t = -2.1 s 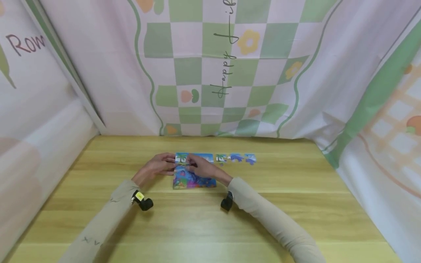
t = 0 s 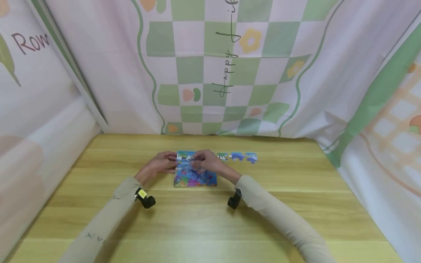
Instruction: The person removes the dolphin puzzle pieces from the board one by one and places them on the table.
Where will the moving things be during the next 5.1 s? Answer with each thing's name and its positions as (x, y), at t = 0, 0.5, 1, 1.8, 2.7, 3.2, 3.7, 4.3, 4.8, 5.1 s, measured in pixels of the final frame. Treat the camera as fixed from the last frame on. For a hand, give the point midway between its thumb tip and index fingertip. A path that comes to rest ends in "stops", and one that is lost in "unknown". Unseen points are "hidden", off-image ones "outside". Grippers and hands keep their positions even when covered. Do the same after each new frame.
blue puzzle piece with island shoreline: (186, 165) (197, 165) (215, 166) (224, 170) stops
right hand: (200, 161) (211, 163) (229, 162) (239, 169) (237, 169) (237, 163) (231, 158) (205, 163) (202, 167) (202, 168)

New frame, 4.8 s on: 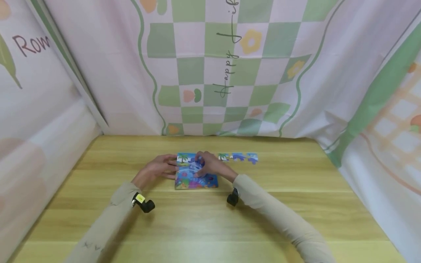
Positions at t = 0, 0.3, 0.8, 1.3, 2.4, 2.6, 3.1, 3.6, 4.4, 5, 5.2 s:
puzzle piece with dolphin body: (195, 169) (195, 168) (196, 166) (196, 165) (200, 162) (202, 162) (212, 162) (222, 163) (240, 167) (242, 171) (242, 171)
right hand: (203, 168) (203, 168) (204, 167) (204, 166) (210, 157) (213, 157) (223, 157) (231, 158) (251, 163) (253, 167) (253, 167)

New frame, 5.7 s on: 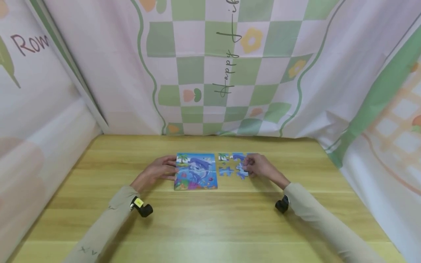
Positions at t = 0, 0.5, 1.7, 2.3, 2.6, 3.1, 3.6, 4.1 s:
right hand: (253, 168) (252, 167) (247, 164) (233, 162) (226, 163) (212, 169) (213, 173) (212, 173)

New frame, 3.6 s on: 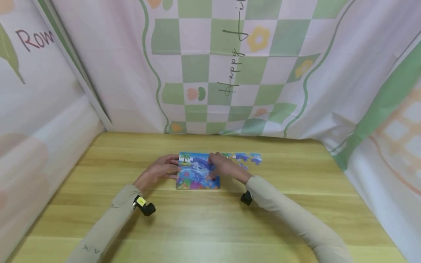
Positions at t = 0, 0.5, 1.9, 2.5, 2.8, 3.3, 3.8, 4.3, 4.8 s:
blue puzzle piece with water splash: (211, 169) (211, 169) (209, 167) (212, 165) (218, 165) (229, 162) (244, 164) (259, 171) (258, 172)
right hand: (216, 172) (215, 173) (217, 168) (226, 162) (231, 160) (242, 158) (258, 162) (272, 167) (272, 169)

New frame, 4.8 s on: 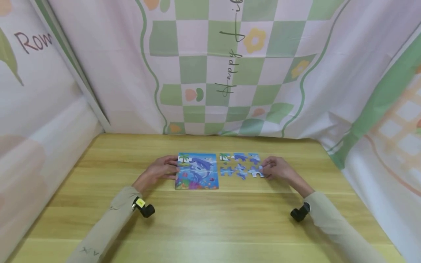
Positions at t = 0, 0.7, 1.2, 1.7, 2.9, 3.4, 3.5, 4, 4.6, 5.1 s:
corner puzzle piece with coral: (183, 183) (183, 183) (183, 183) (183, 183) (185, 183) (185, 182) (185, 181) (187, 179) (206, 178) (225, 178)
right hand: (270, 169) (270, 169) (264, 162) (231, 166) (194, 181) (195, 178) (195, 177) (198, 172) (217, 171) (236, 172)

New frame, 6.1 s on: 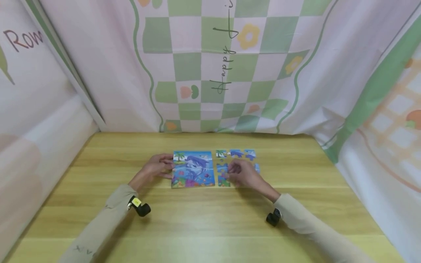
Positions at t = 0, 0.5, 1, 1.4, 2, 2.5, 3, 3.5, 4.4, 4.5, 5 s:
blue and pink puzzle piece: (193, 181) (193, 181) (193, 181) (193, 181) (191, 181) (191, 180) (190, 179) (190, 176) (189, 172) (191, 172) (205, 171)
right hand: (236, 174) (232, 180) (225, 178) (206, 175) (199, 180) (200, 181) (201, 178) (200, 177) (201, 170) (204, 170) (216, 167)

